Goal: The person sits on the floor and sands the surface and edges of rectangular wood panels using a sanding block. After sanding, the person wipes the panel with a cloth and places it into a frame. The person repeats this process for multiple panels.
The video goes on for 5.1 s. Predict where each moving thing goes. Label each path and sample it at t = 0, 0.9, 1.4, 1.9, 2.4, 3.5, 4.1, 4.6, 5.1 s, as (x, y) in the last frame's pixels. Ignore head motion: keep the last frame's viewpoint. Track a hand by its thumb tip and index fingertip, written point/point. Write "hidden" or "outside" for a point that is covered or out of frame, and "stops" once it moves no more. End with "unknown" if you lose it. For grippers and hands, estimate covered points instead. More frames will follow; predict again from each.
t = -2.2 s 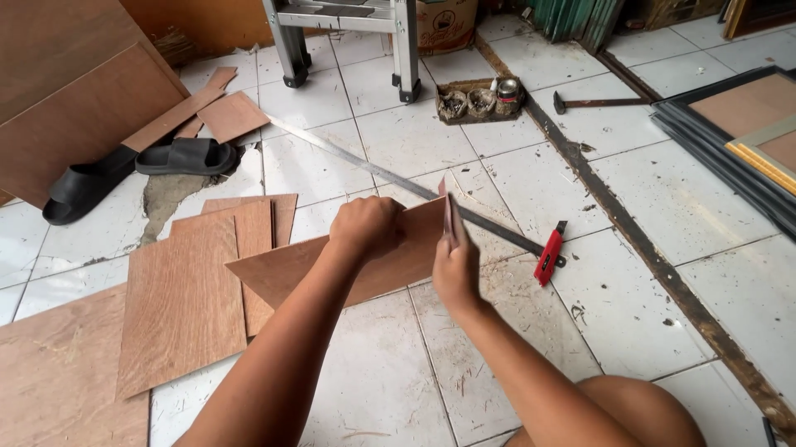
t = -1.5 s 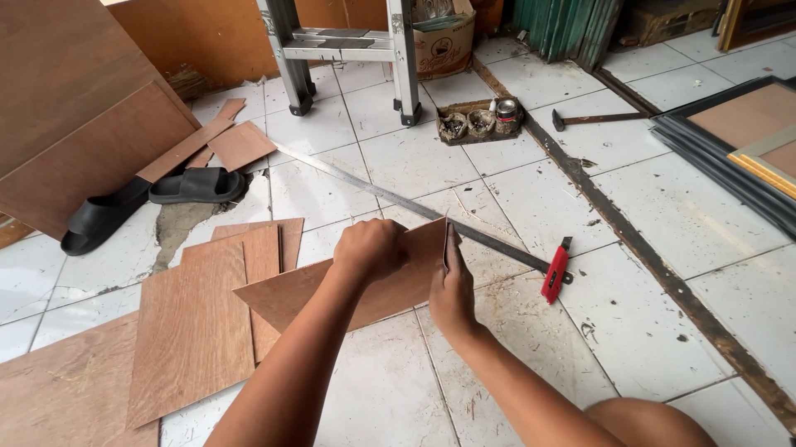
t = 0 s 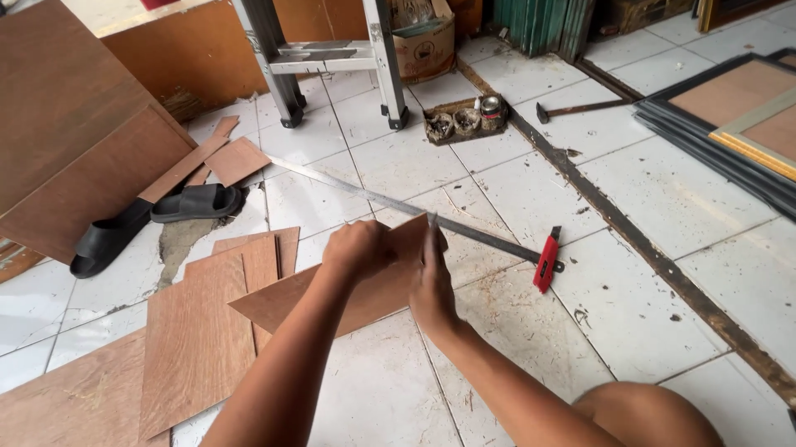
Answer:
small rectangular plywood panel: (351, 288) (341, 290) (308, 296) (370, 284) (383, 284) (369, 296) (368, 283) stops
folded piece of sandpaper: (432, 236) (410, 220) (418, 235) (452, 284) (462, 287) (445, 236) (451, 241) (455, 275) (456, 275)
left hand: (391, 257)/(382, 246) (381, 276)/(363, 227) (288, 253)/(279, 215) (402, 221)/(399, 209) (415, 224)/(413, 215) (409, 230)/(407, 206) (410, 226)/(416, 214) (409, 226)/(418, 207) (416, 233)/(424, 212)
right hand: (420, 265)/(430, 215) (417, 237)/(394, 211) (433, 266)/(416, 227) (450, 291)/(448, 268) (462, 301)/(460, 274) (445, 258)/(441, 209) (447, 264)/(448, 219) (453, 296)/(449, 252) (458, 290)/(450, 254)

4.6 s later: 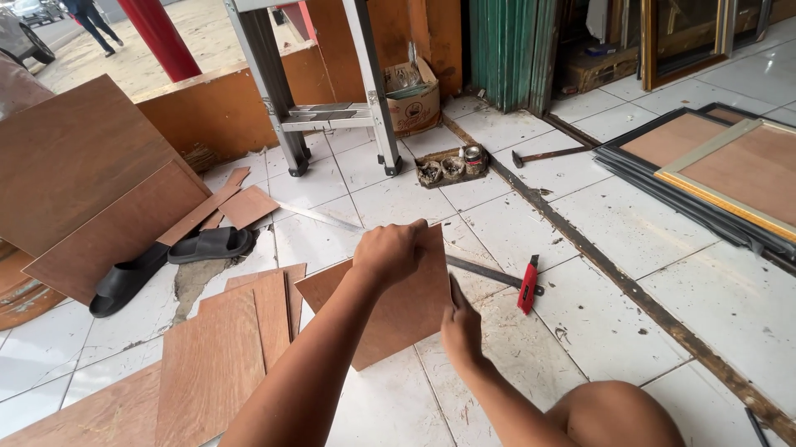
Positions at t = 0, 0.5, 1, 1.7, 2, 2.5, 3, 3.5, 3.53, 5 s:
small rectangular plywood panel: (383, 298) (381, 297) (382, 299) (388, 297) (391, 300) (396, 301) (388, 327) (364, 339) (367, 341) (398, 350)
folded piece of sandpaper: (453, 292) (454, 292) (456, 273) (456, 285) (455, 273) (465, 315) (510, 271) (457, 268) (454, 276) (452, 303)
left hand: (412, 249)/(419, 234) (419, 254)/(424, 238) (418, 254)/(418, 248) (423, 251)/(423, 247) (422, 253)/(423, 243) (429, 256)/(426, 244) (342, 316)/(254, 255) (390, 288)/(388, 279) (394, 289)/(390, 280) (418, 302)/(409, 291)
right hand: (452, 310)/(447, 273) (456, 304)/(447, 274) (456, 282)/(446, 250) (451, 295)/(451, 265) (453, 294)/(453, 256) (464, 324)/(460, 300) (512, 300)/(505, 251) (459, 299)/(455, 262) (454, 301)/(450, 264) (454, 320)/(455, 291)

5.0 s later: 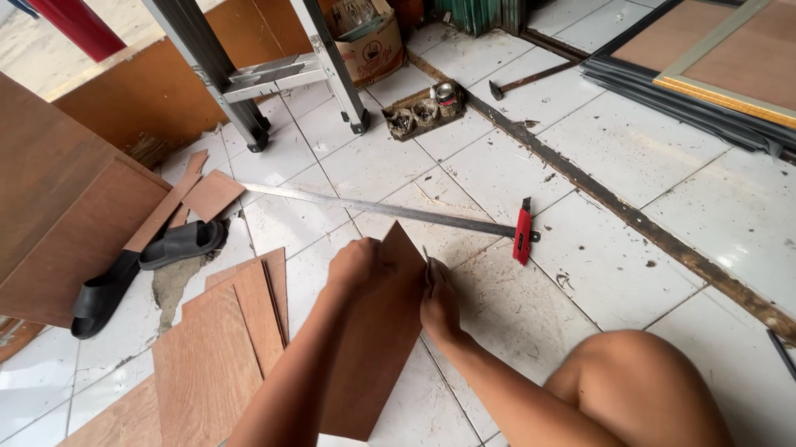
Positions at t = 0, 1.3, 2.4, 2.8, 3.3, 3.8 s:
small rectangular plywood panel: (371, 333) (370, 334) (373, 329) (371, 336) (322, 358) (307, 352)
folded piece of sandpaper: (428, 268) (421, 238) (424, 259) (434, 279) (430, 239) (445, 192)
left hand: (390, 274)/(380, 264) (402, 271)/(387, 265) (391, 274)/(385, 265) (389, 273)/(381, 257) (270, 354)/(279, 329) (264, 331)/(280, 314)
right hand: (432, 287)/(430, 255) (423, 251)/(406, 226) (421, 261)/(405, 260) (430, 286)/(427, 259) (425, 261)/(418, 219) (450, 207)/(443, 187)

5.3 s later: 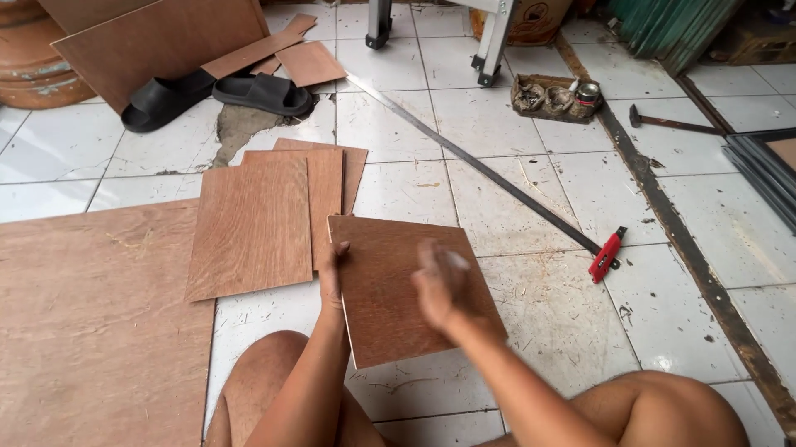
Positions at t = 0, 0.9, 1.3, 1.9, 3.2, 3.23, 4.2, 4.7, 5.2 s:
folded piece of sandpaper: (450, 263) (412, 227) (414, 225) (422, 230) (432, 296) (460, 296) (400, 309) (427, 252) (436, 224)
left hand: (356, 230)/(351, 240) (348, 234)/(348, 235) (345, 240)/(347, 239) (343, 248)/(346, 245) (339, 257)/(317, 236) (339, 257)/(316, 235) (343, 269)/(322, 248) (340, 259)/(329, 241) (345, 251)/(334, 230)
right hand: (420, 276)/(418, 254) (383, 228)/(379, 223) (383, 227)/(388, 208) (394, 229)/(397, 211) (409, 319)/(401, 291) (434, 312)/(430, 285) (371, 341)/(364, 300) (400, 239)/(395, 265) (418, 223)/(423, 218)

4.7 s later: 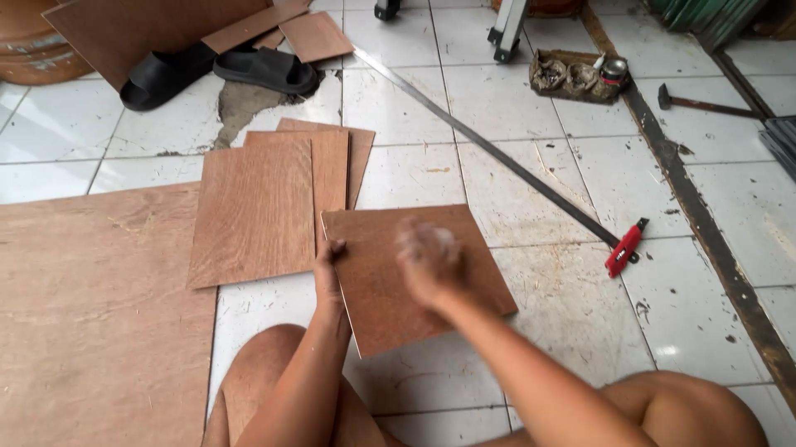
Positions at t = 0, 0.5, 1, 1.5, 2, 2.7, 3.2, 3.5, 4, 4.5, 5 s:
small rectangular plywood panel: (413, 276) (415, 275) (473, 184) (440, 252) (435, 255) (418, 244) (446, 257) (439, 255) (440, 248) (429, 247) (430, 245)
folded piece of sandpaper: (438, 243) (447, 212) (503, 268) (516, 259) (510, 276) (517, 290) (431, 254) (456, 228) (441, 204) (511, 218) (477, 198)
left hand: (344, 248)/(334, 228) (350, 240)/(339, 217) (381, 219)/(399, 245) (387, 270)/(385, 251) (381, 258)/(361, 217) (364, 255)/(337, 218) (376, 264)/(356, 222) (373, 260)/(352, 220) (376, 253)/(358, 214) (373, 253)/(358, 209) (363, 255)/(344, 214)
right hand: (409, 229)/(403, 255) (429, 211)/(433, 205) (505, 227)/(506, 236) (506, 264)/(497, 236) (470, 261)/(498, 241) (487, 270)/(501, 257) (391, 269)/(389, 236) (413, 231)/(415, 207) (403, 208)/(404, 191) (483, 201)/(501, 191) (363, 194)/(361, 167)

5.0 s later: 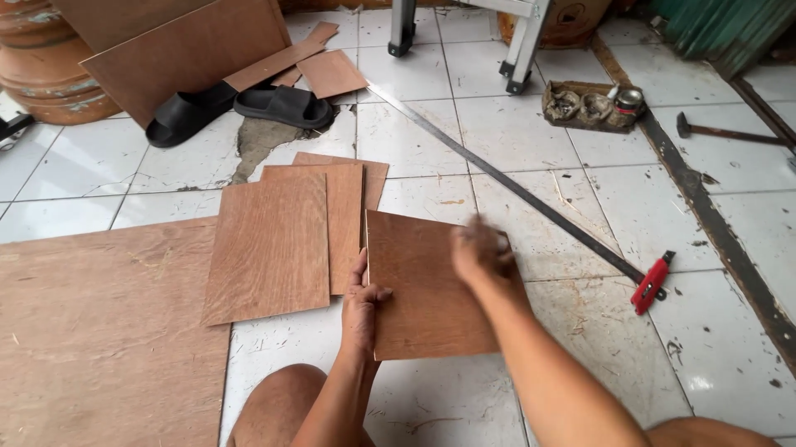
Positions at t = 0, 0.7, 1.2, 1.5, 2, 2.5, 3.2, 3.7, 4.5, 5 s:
small rectangular plywood panel: (442, 288) (474, 292) (454, 317) (438, 318) (444, 306) (445, 300) (443, 297) (440, 296) (435, 297) (415, 289)
folded piece of sandpaper: (490, 243) (607, 288) (509, 307) (497, 301) (483, 260) (426, 240) (426, 235) (433, 237) (447, 237) (392, 317)
left hand: (371, 301)/(351, 257) (373, 304)/(380, 299) (364, 288)/(353, 260) (376, 293)/(354, 261) (373, 275)/(358, 249) (377, 268)/(362, 244) (373, 268)/(359, 237) (360, 265)/(347, 240) (357, 267)/(344, 242) (345, 270)/(327, 242)
right hand: (371, 243)/(369, 213) (635, 285)/(639, 265) (492, 313)/(495, 290) (481, 306)/(483, 277) (457, 255)/(459, 235) (406, 251)/(406, 221) (404, 236)/(401, 219) (406, 240)/(404, 218) (423, 240)/(431, 215) (383, 348)/(369, 307)

